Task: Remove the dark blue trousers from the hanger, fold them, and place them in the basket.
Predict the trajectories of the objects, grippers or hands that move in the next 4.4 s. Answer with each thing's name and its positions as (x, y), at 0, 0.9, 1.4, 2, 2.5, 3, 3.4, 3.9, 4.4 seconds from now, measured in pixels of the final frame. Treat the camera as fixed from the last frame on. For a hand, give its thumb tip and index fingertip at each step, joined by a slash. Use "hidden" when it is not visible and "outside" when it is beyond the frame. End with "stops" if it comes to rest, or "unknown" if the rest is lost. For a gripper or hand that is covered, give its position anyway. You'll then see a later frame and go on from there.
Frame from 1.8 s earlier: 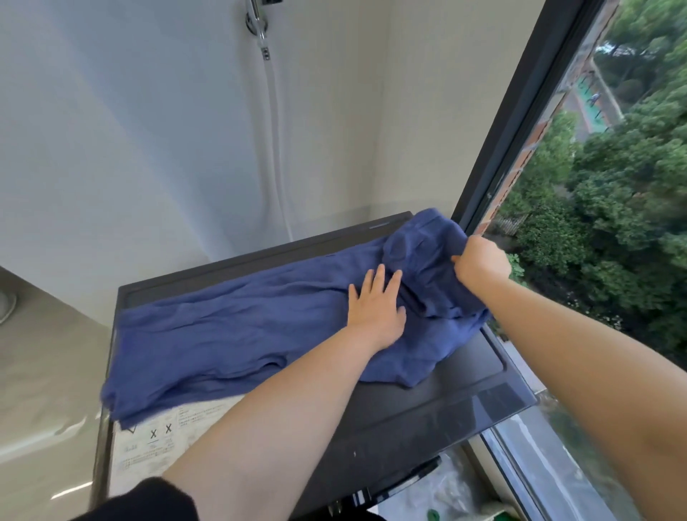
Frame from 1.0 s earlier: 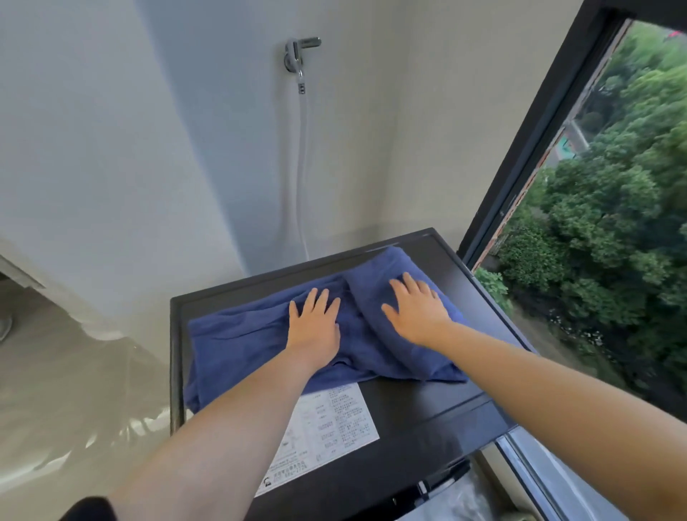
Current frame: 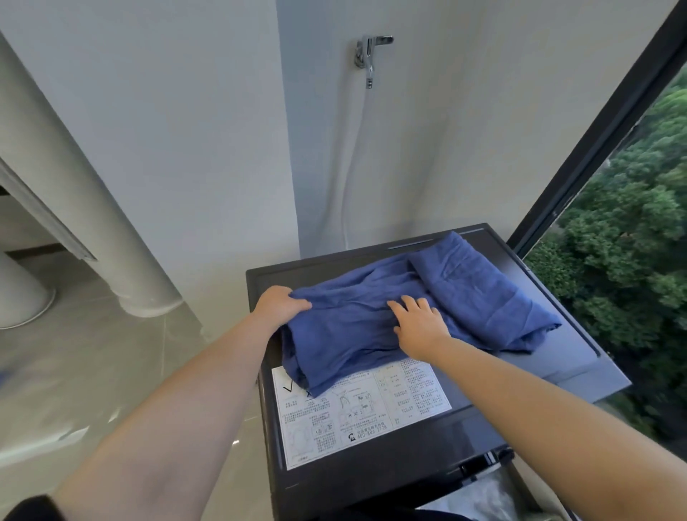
dark blue trousers: (408, 295) (423, 302) (452, 298) (449, 298) (445, 300) (454, 310) (446, 319) (445, 322) (451, 331)
left hand: (311, 305)/(301, 309) (304, 297)/(312, 285) (365, 279)/(354, 258) (360, 282)/(344, 276) (372, 270)/(394, 261) (403, 312)/(400, 308) (416, 276)/(409, 286) (430, 291)/(429, 291) (428, 315)/(428, 285)
right hand: (396, 324)/(391, 296) (342, 346)/(346, 347) (459, 324)/(472, 302) (385, 355)/(404, 320) (440, 326)/(426, 328) (475, 319)/(473, 318) (484, 294)/(488, 305) (479, 290)/(473, 290) (458, 310)/(476, 301)

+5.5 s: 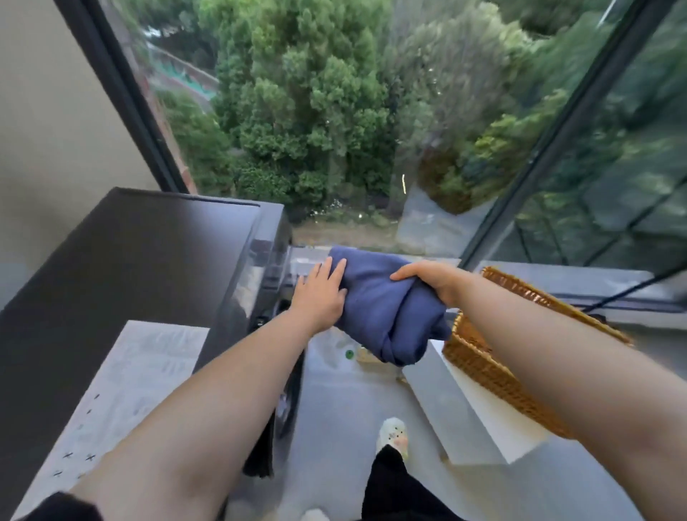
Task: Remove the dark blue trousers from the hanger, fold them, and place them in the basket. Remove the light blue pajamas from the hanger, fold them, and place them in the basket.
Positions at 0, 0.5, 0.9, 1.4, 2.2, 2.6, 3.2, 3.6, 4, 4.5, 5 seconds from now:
dark blue trousers: (386, 304) (502, 345) (571, 362) (549, 376) (541, 389) (542, 395) (542, 395) (542, 395) hidden hidden hidden
left hand: (343, 285)/(339, 256) (483, 311)/(477, 289) (534, 316)/(522, 300) (529, 343)/(514, 333) (542, 363)/(543, 344) (586, 338)/(599, 326) outside outside unknown
right hand: (388, 280)/(391, 289) (530, 315)/(525, 322) (605, 325)/(604, 326) (570, 366)/(583, 358) (561, 385)/(581, 374) (618, 369)/(639, 363) outside outside unknown

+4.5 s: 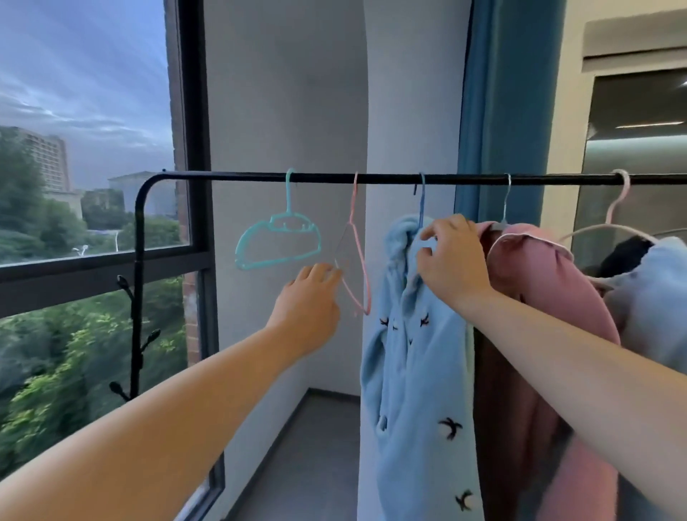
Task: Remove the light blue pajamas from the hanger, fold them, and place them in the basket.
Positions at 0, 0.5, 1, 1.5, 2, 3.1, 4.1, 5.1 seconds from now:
light blue patterned pajama top: (421, 371) (425, 347) (411, 351) (404, 360) (409, 373) (400, 379) (408, 381) (406, 395)
blue hanger: (421, 209) (421, 209) (421, 209) (421, 209) (421, 209) (419, 243) (418, 260) (413, 267)
left hand: (329, 294)/(340, 261) (372, 257)/(374, 263) (414, 268)/(420, 262) (435, 288)/(416, 272) (446, 339)/(422, 267) (407, 357)/(388, 314) (398, 308)/(383, 320) (390, 310)/(398, 326)
right hand: (428, 243)/(424, 237) (421, 242)/(423, 240) (418, 244)/(438, 261) (416, 255)/(425, 268) (424, 276)/(423, 284) (398, 269)/(410, 285) (404, 320)/(416, 330) (403, 351)/(399, 337)

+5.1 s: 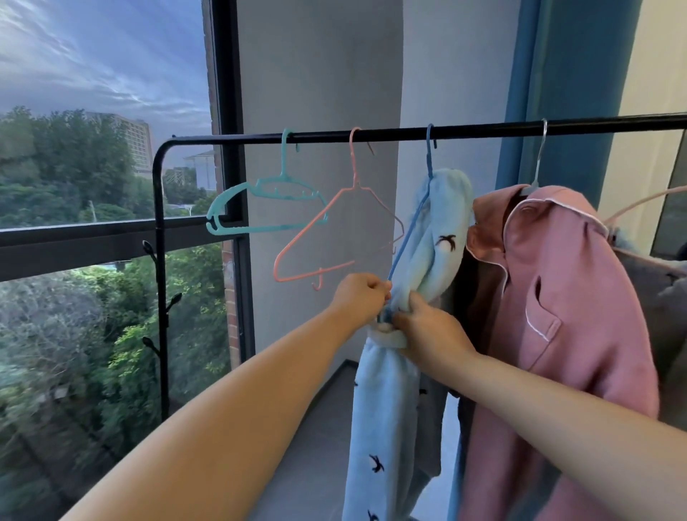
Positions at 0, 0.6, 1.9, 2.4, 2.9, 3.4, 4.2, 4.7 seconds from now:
light blue patterned pajama top: (397, 376) (422, 390) (362, 506) outside hidden hidden hidden hidden
left hand: (381, 283)/(384, 301) (342, 223)/(368, 258) (332, 441)/(331, 430) outside unknown
right hand: (394, 329)/(394, 314) (424, 347)/(439, 342) (371, 370)/(373, 370) outside unknown

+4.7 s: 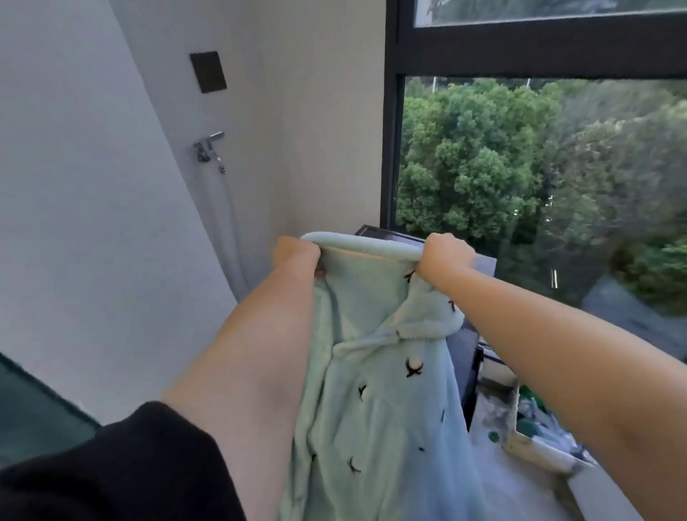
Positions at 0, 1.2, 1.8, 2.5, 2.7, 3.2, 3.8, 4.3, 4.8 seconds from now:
light blue patterned pajama top: (381, 387) (371, 310) (355, 325) (354, 333) (356, 331) (365, 331) (364, 333) (361, 355) (347, 385)
left hand: (309, 258)/(305, 254) (337, 275)/(320, 277) (298, 255)/(294, 250) (269, 303)/(268, 305) (270, 250)/(270, 249) (312, 265)/(308, 266) (314, 265)/(307, 252) (284, 344)/(270, 349) (257, 376)/(235, 389)
right hand: (431, 260)/(432, 260) (372, 285)/(388, 277) (352, 327)/(381, 284) (363, 334)/(380, 284) (363, 333)/(381, 284) (363, 335)/(382, 283) (373, 331)/(390, 286) (345, 354)/(348, 344) (324, 408)/(352, 386)

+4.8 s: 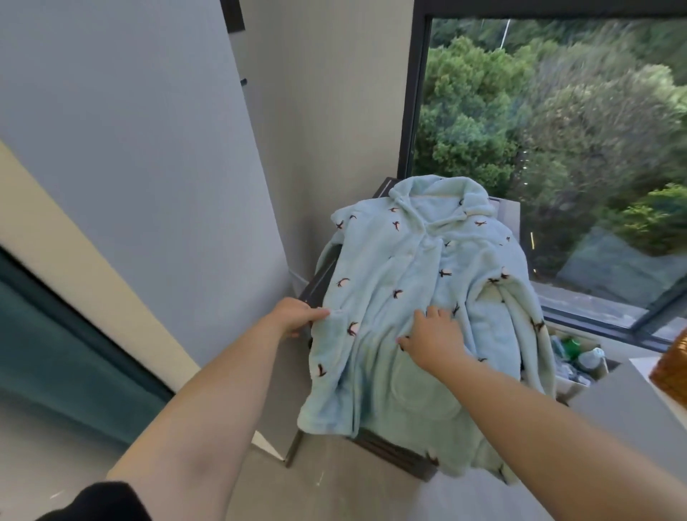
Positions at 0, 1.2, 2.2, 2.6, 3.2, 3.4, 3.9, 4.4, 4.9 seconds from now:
light blue patterned pajama top: (419, 312) (403, 313) (423, 276) (428, 256) (428, 268) (433, 278) (442, 265) (467, 268) (503, 276)
left hand: (330, 312)/(312, 324) (316, 285)/(301, 296) (415, 245)/(404, 228) (428, 222)/(419, 206) (427, 225)/(423, 227) (438, 240)/(436, 231) (460, 265)/(449, 265) (493, 373)/(474, 354) (500, 321)/(496, 338)
right hand: (398, 335)/(419, 315) (446, 322)/(461, 333) (441, 256)/(460, 238) (451, 233)/(471, 219) (487, 228)/(487, 235) (524, 252)/(537, 260) (545, 251)/(541, 243) (502, 327)/(491, 321) (524, 377)/(520, 353)

